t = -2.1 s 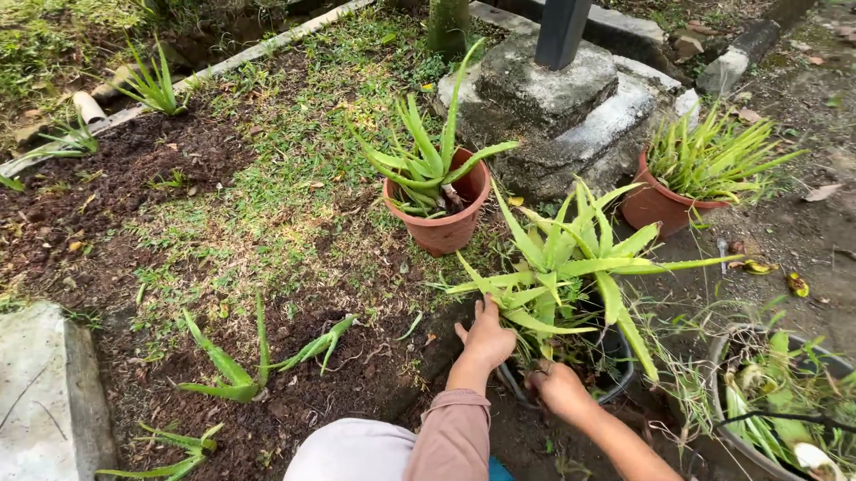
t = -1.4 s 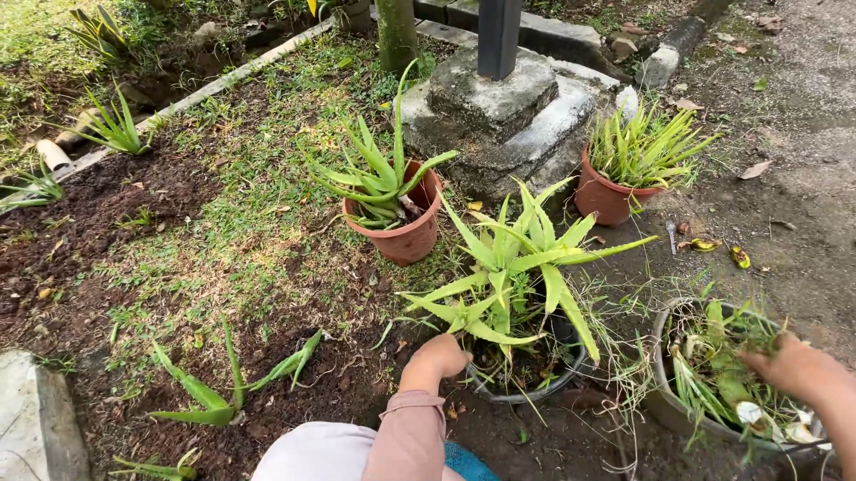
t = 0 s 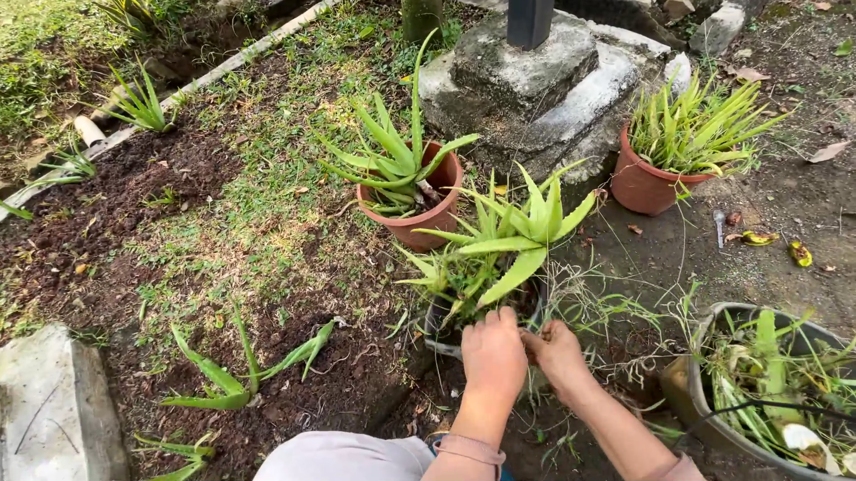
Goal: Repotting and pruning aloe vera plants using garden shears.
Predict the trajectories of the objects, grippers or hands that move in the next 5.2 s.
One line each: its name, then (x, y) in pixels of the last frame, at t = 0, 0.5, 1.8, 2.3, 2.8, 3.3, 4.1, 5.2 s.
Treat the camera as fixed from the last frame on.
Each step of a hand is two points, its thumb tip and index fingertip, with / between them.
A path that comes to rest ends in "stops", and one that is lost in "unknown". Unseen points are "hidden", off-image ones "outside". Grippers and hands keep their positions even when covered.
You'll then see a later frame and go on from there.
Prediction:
gray plastic pot with aloe: (488, 321) (500, 308) (505, 318) (507, 315) (500, 320) (486, 324) (533, 365) (545, 367)
clump of long grassy weeds: (588, 307) (598, 296) (592, 359) (597, 263) (611, 397) (661, 390) (760, 378) (760, 378)
left hand: (515, 344)/(507, 331) (523, 324)/(518, 295) (553, 338)/(552, 335) (562, 339)/(559, 337) (554, 326)/(546, 322) (548, 336)/(539, 332) (608, 411)/(598, 399) (490, 323)/(453, 298)
right hand: (523, 334)/(536, 339) (571, 255)/(588, 245) (604, 304)/(596, 309) (625, 215)/(615, 215) (630, 322)/(618, 331) unknown

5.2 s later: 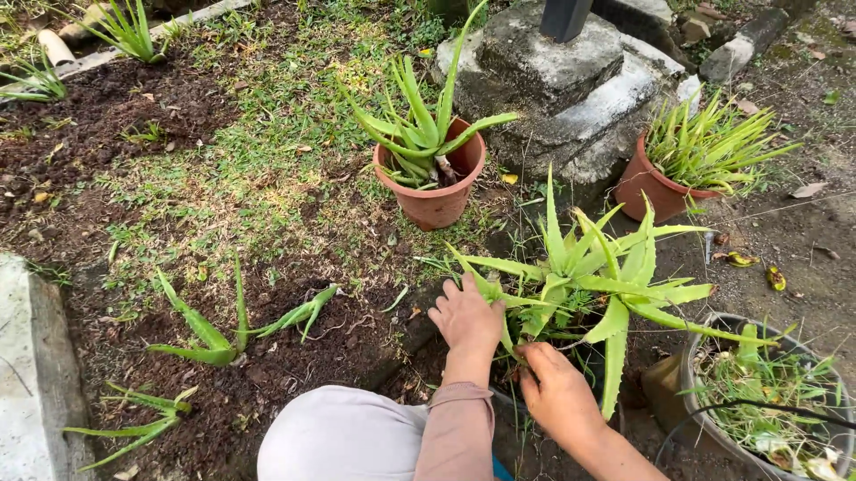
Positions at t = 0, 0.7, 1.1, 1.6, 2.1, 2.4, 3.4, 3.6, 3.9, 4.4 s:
gray plastic pot with aloe: (555, 354) (538, 347) (546, 358) (611, 327) (532, 363) (533, 337) (504, 337) (502, 336) (499, 327) (498, 314)
terracotta-colored pot with large aloe: (431, 175) (431, 175) (431, 175) (431, 175) (431, 175) (431, 175) (539, 79) (723, 51) outside outside
left hand: (502, 307)/(468, 279) (451, 328)/(438, 335) (486, 314)/(481, 324) (514, 285)/(511, 294) (474, 332)/(460, 331) (515, 319)/(498, 303) (544, 328)/(539, 317) (542, 326)/(537, 317) (537, 323)/(530, 319) (516, 321)/(509, 315)
right hand: (525, 373)/(523, 356) (605, 362)/(600, 366) (616, 352)/(616, 356) (692, 316)/(706, 329) (584, 345)/(587, 351) (544, 270)/(561, 265) (559, 158)/(567, 148) (699, 147)/(723, 133) outside (807, 274)/(813, 266)

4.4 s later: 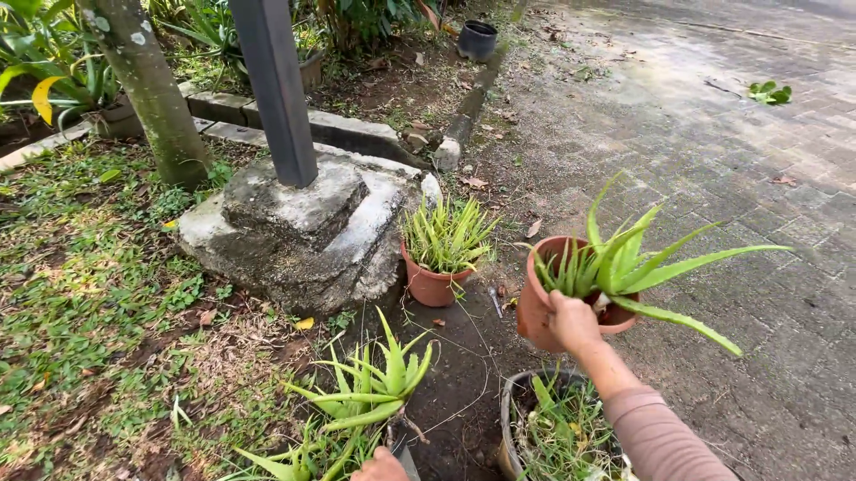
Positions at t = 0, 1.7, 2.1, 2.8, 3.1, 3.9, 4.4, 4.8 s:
gray plastic pot with aloe: (364, 465) (398, 429) (335, 331) (320, 343) (255, 359) (227, 388) (251, 369) (250, 376)
terracotta-colored pot with large aloe: (572, 294) (516, 360) stops
small hoe with wooden handle: outside outside outside outside outside outside outside (422, 449)
left hand: (384, 461)/(375, 458) (383, 416)/(374, 411) (269, 340)/(226, 332) (263, 396)/(237, 387) (266, 394)/(231, 383) (316, 361)/(291, 347) (304, 387)/(282, 361) (295, 416)/(279, 430)
right hand: (554, 313)/(554, 306) (481, 417)/(481, 419) (398, 331)/(406, 306) (376, 345)/(387, 339) (311, 415)/(318, 397) outside/(498, 469) outside (435, 446)/(428, 439)

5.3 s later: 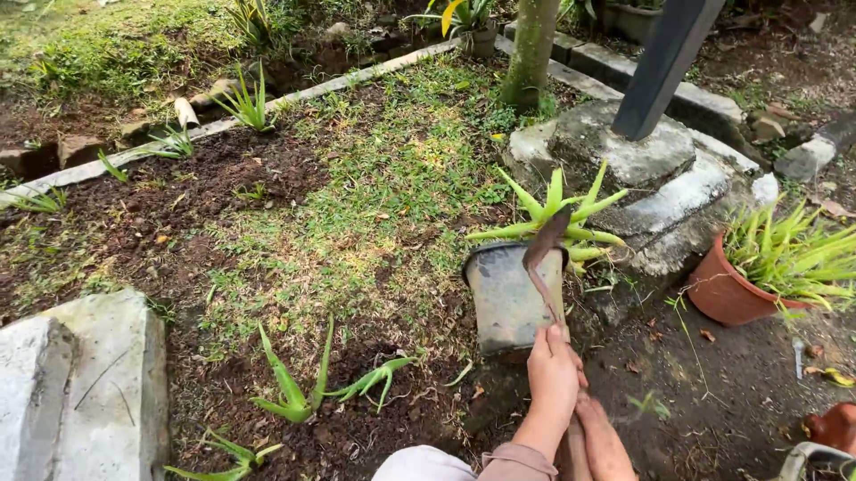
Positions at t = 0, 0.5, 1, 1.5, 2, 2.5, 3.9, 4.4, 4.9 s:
gray plastic pot with aloe: (515, 291) (510, 293) (513, 292) (512, 292) (509, 294) (502, 297) (505, 305) (500, 298) (491, 301)
small hoe with wooden handle: (558, 323) (649, 284) (579, 323) (618, 359) (581, 376) (589, 380) (648, 369) (654, 364) (660, 359)
left hand: (557, 328)/(566, 333) (482, 316)/(473, 310) (466, 319)/(460, 313) (475, 317)/(474, 312) (476, 313)/(477, 312) (486, 319)/(485, 312) (494, 321)/(485, 314) (559, 344)/(488, 306) (496, 340)/(434, 312)
right hand: (585, 394)/(579, 384) (635, 392)/(648, 385) (607, 399)/(631, 388) (597, 437)/(605, 434) (597, 439)/(599, 446) (582, 450)/(585, 454) (614, 445)/(618, 447) unknown

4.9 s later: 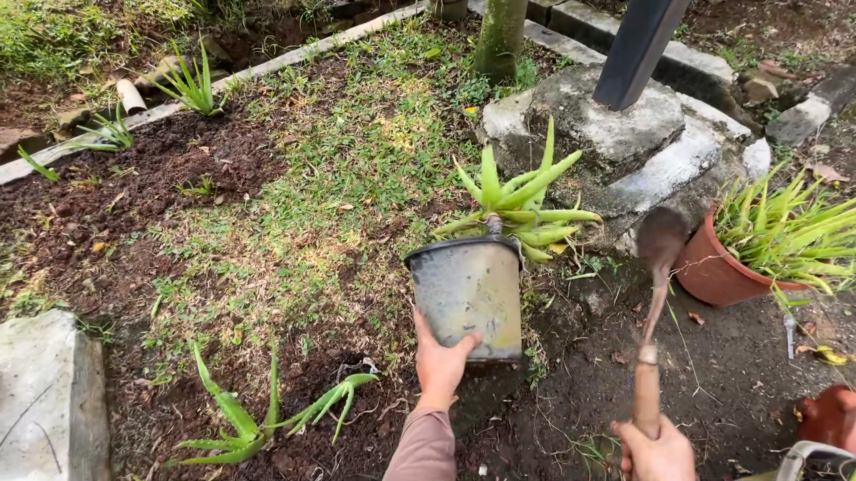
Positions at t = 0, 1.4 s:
gray plastic pot with aloe: (467, 294) (442, 294)
left hand: (475, 335)/(409, 307) (423, 340)/(387, 336)
right hand: (621, 424)/(628, 423) (561, 400)/(564, 408)

